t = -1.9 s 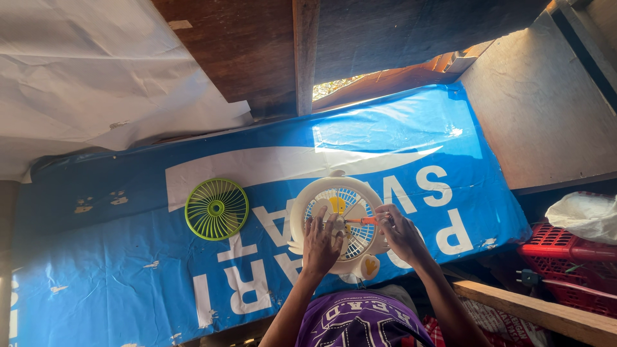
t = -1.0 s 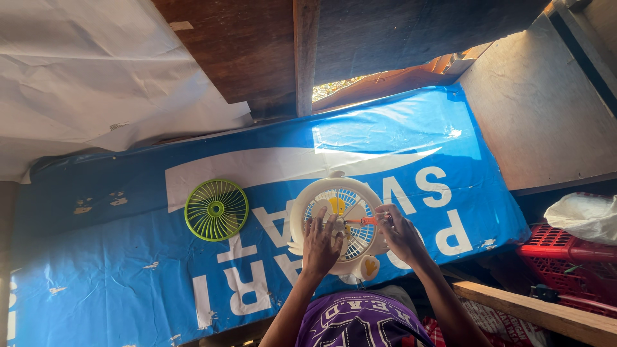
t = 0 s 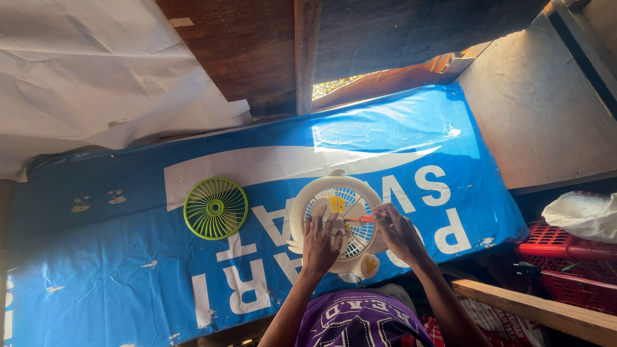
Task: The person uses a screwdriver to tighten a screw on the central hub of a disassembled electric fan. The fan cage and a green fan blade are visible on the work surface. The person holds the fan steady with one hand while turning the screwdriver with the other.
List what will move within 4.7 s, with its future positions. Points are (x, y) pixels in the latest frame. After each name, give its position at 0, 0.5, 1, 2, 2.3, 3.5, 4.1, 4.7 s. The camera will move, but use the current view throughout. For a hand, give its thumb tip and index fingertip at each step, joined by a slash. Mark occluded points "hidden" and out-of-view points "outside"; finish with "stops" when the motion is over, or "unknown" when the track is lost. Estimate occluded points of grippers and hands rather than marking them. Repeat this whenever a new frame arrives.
right hand: (375, 215)/(375, 213) (373, 218)/(373, 211) (376, 214)/(376, 209) (366, 222)/(369, 217) (368, 226)/(368, 215) (368, 224)/(369, 218) stops

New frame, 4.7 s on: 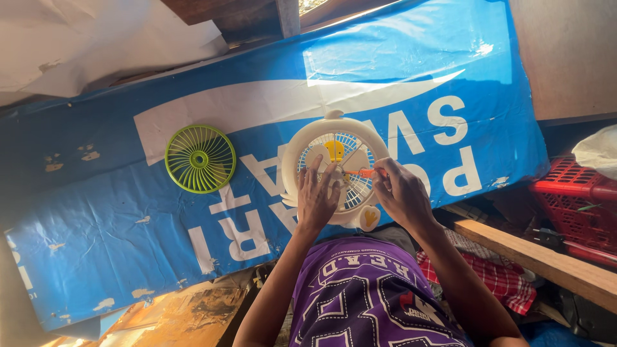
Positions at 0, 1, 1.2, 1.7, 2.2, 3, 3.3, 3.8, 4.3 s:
right hand: (374, 175)/(377, 167) (357, 177)/(360, 165) (360, 170)/(364, 160) (349, 176)/(350, 162) (360, 174)/(364, 167) (353, 182)/(355, 171) (361, 180)/(362, 172) (354, 180)/(357, 169) (366, 165)/(372, 164)

